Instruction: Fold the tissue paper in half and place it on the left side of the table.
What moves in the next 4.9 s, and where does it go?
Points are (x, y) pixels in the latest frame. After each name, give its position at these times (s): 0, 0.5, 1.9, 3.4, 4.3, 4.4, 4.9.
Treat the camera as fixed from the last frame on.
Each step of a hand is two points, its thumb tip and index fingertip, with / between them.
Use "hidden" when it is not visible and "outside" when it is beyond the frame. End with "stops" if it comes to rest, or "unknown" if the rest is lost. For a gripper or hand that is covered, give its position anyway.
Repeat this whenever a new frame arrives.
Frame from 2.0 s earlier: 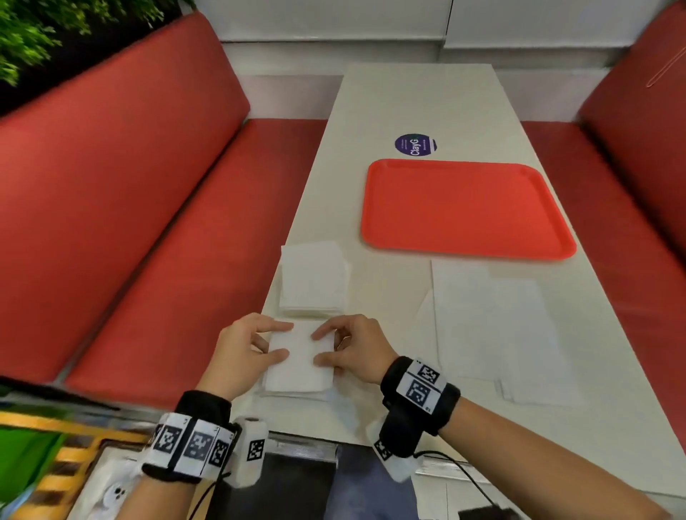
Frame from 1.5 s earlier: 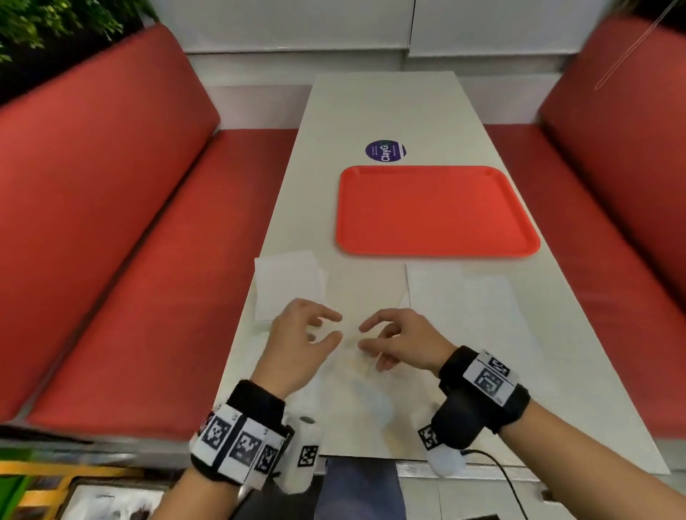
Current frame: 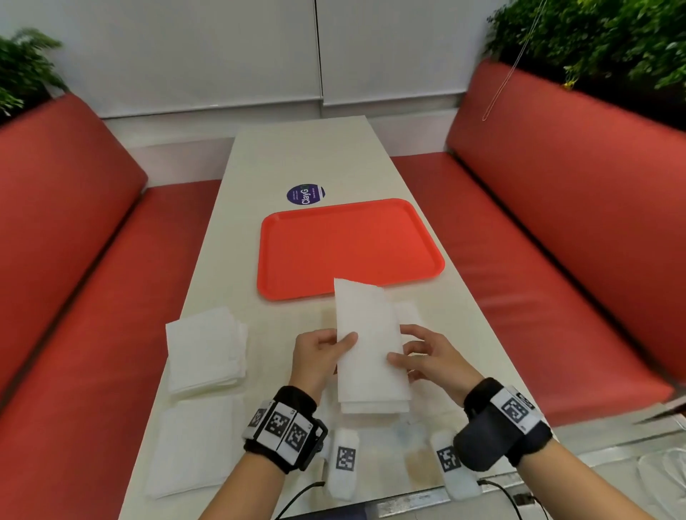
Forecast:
white tissue paper: (370, 346) (352, 352) (239, 385) (134, 459) stops
white tissue paper: hidden hidden hidden (334, 360) (332, 353) (322, 348) (305, 375)
left hand: (355, 337)/(353, 338) (332, 338)/(323, 322) (240, 364)/(220, 367) (207, 421)/(208, 411) (326, 340)/(332, 326) (322, 340)/(319, 318) (293, 343)/(296, 346)
right hand: (388, 354)/(387, 331) (374, 353)/(377, 335) (279, 351)/(290, 349) (264, 410)/(263, 384) (352, 345)/(364, 327) (343, 333)/(346, 329) (327, 337)/(322, 338)

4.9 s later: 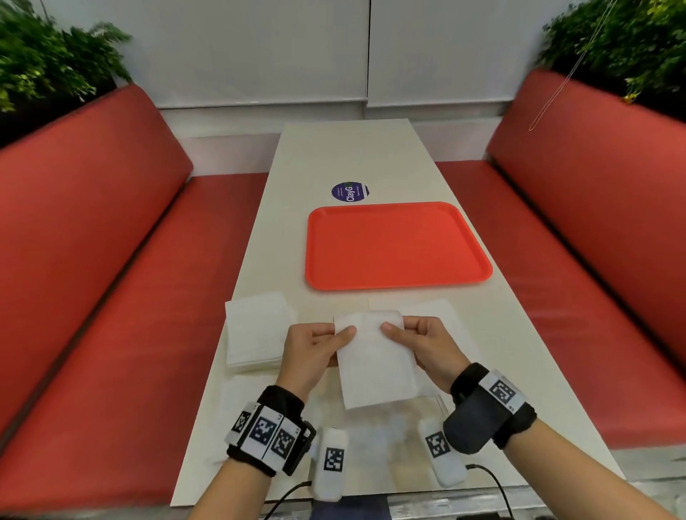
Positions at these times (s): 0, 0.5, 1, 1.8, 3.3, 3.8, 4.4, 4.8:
white tissue paper: (374, 358) (363, 364) (321, 392) (245, 430) (228, 411) (228, 411) (228, 411) hidden
white tissue paper: hidden hidden hidden (397, 349) (402, 317) (377, 345) (327, 402) (241, 420)
left hand: (353, 329)/(352, 333) (332, 326)/(336, 337) (303, 356)/(283, 365) (240, 415)/(236, 394) (382, 317)/(383, 323) (327, 309)/(342, 314) (316, 340)/(312, 335) (240, 386)/(218, 371)
right hand: (384, 327)/(376, 329) (404, 340)/(399, 344) (346, 346)/(342, 344) (270, 414)/(266, 397) (411, 305)/(412, 309) (406, 317)/(398, 319) (319, 347)/(323, 349) (278, 390)/(287, 371)

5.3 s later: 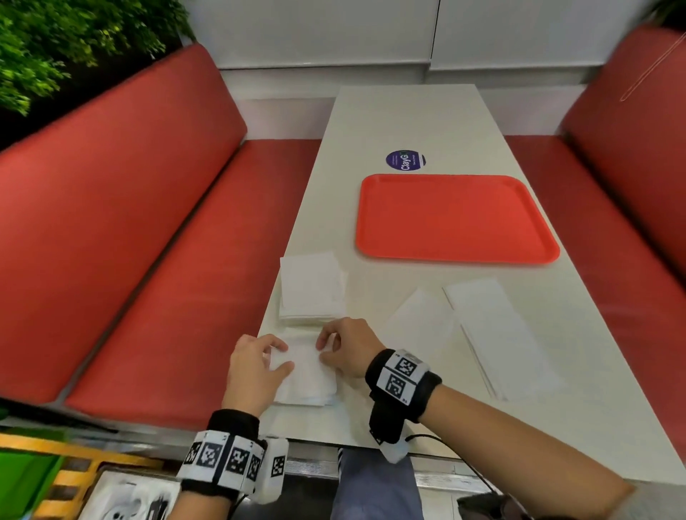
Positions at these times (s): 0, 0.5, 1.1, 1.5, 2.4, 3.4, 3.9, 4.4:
white tissue paper: (304, 371) (313, 353) (313, 353) (313, 353) hidden hidden hidden hidden
white tissue paper: (419, 325) (419, 325) (429, 339) (429, 311) (406, 345) (299, 369) (301, 366) (304, 363)
white tissue paper: (503, 338) (503, 338) (503, 338) (503, 338) (503, 338) (503, 338) (487, 331) (476, 344)
left hand: (293, 363)/(288, 352) (414, 335)/(394, 304) (427, 316)/(412, 297) (393, 294)/(403, 286) (381, 296)/(372, 287) (291, 358)/(287, 343) (358, 336)/(343, 315) (462, 364)/(449, 328)
right hand: (322, 354)/(320, 349) (446, 357)/(450, 354) (439, 331)/(449, 337) (441, 298)/(433, 286) (395, 301)/(396, 299) (306, 355)/(320, 347) (463, 323)/(479, 306) (468, 370)/(483, 344)

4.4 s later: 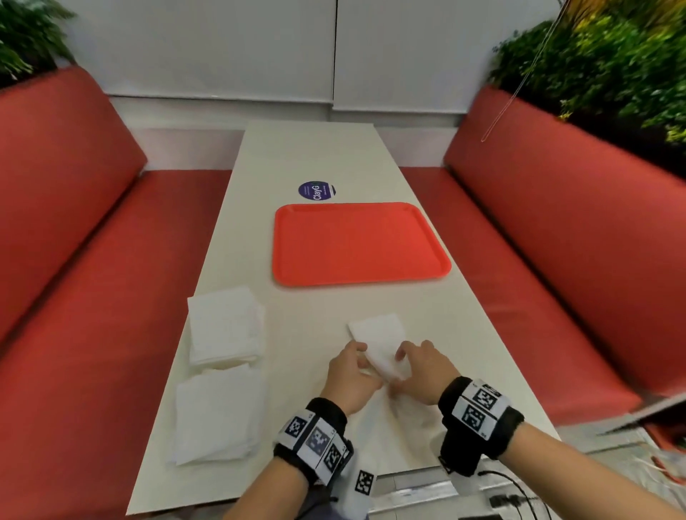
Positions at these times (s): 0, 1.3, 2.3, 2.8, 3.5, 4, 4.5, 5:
white tissue paper: (386, 359) (374, 345) (417, 324) (405, 334) (443, 329) (386, 341) (320, 346) (273, 377)
left hand: (380, 380)/(367, 347) (371, 329)/(363, 340) (335, 348)/(318, 325) (387, 316)/(398, 328) (327, 340)/(317, 361) (351, 308)/(351, 338) (277, 333)/(289, 319) (249, 369)/(221, 392)
right hand: (387, 384)/(398, 357) (375, 342)/(365, 344) (416, 321)/(424, 326) (388, 334)/(389, 336) (449, 298)/(450, 307) (391, 302)/(399, 308) (344, 321)/(332, 320) (296, 332)/(289, 325)

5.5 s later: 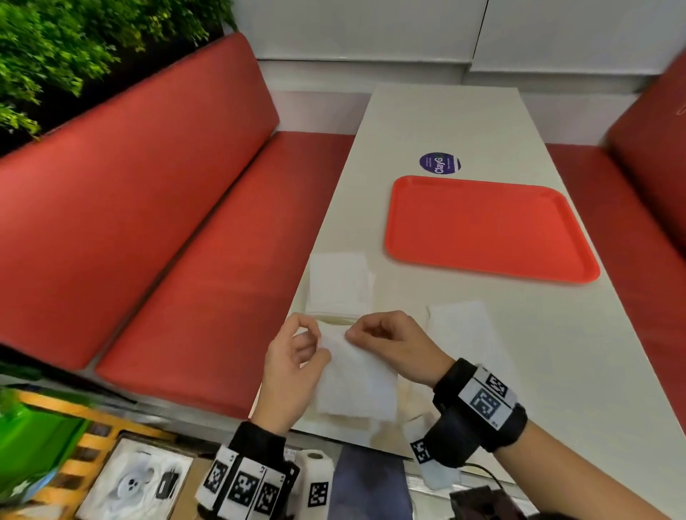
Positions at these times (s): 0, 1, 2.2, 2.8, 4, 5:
white tissue paper: (354, 373) (348, 359) (348, 359) (348, 359) hidden hidden
white tissue paper: hidden (450, 377) (455, 358) (428, 386) (332, 360) (334, 356)
white tissue paper: (520, 385) (520, 385) (520, 385) (520, 385) (520, 385) (494, 361)
left hand: (327, 352)/(320, 341) (328, 312)/(320, 303) (422, 331)/(432, 325) (408, 347)/(380, 359) (318, 334)/(318, 346) (459, 366)/(448, 330)
right hand: (347, 331)/(347, 347) (483, 341)/(488, 345) (480, 340)/(469, 330) (414, 341)/(408, 339) (338, 349)/(364, 356) (470, 362)/(492, 344)

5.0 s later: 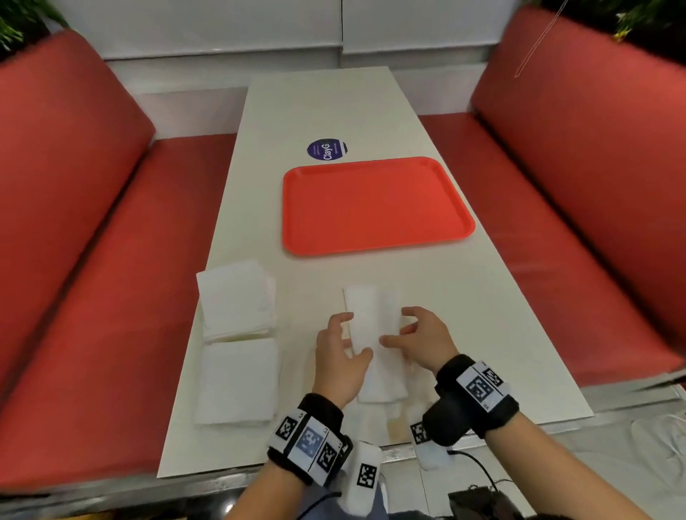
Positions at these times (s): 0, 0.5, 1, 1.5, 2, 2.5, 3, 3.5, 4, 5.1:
white tissue paper: (375, 342) (395, 328) (410, 327) (397, 342) (379, 350) (407, 335) (402, 338) (399, 351) (395, 366) (72, 393)
white tissue paper: hidden hidden (380, 346) (379, 354) (357, 352) (366, 411) stops
left hand: (369, 347)/(354, 315) (366, 309)/(364, 329) (368, 319)/(374, 317) (372, 326)/(376, 326) (352, 333)/(357, 337) (324, 332)/(328, 334) (370, 304)/(376, 309) (346, 310)/(356, 307) (356, 321)/(327, 339) (175, 348)/(176, 348)
right hand: (380, 339)/(399, 315) (389, 327)/(394, 308) (400, 331)/(410, 306) (377, 323)/(384, 329) (362, 358)/(374, 342) (391, 332)/(398, 333) (406, 302)/(393, 297) (401, 308)/(396, 299) (379, 297)/(387, 296) (248, 338)/(247, 343)

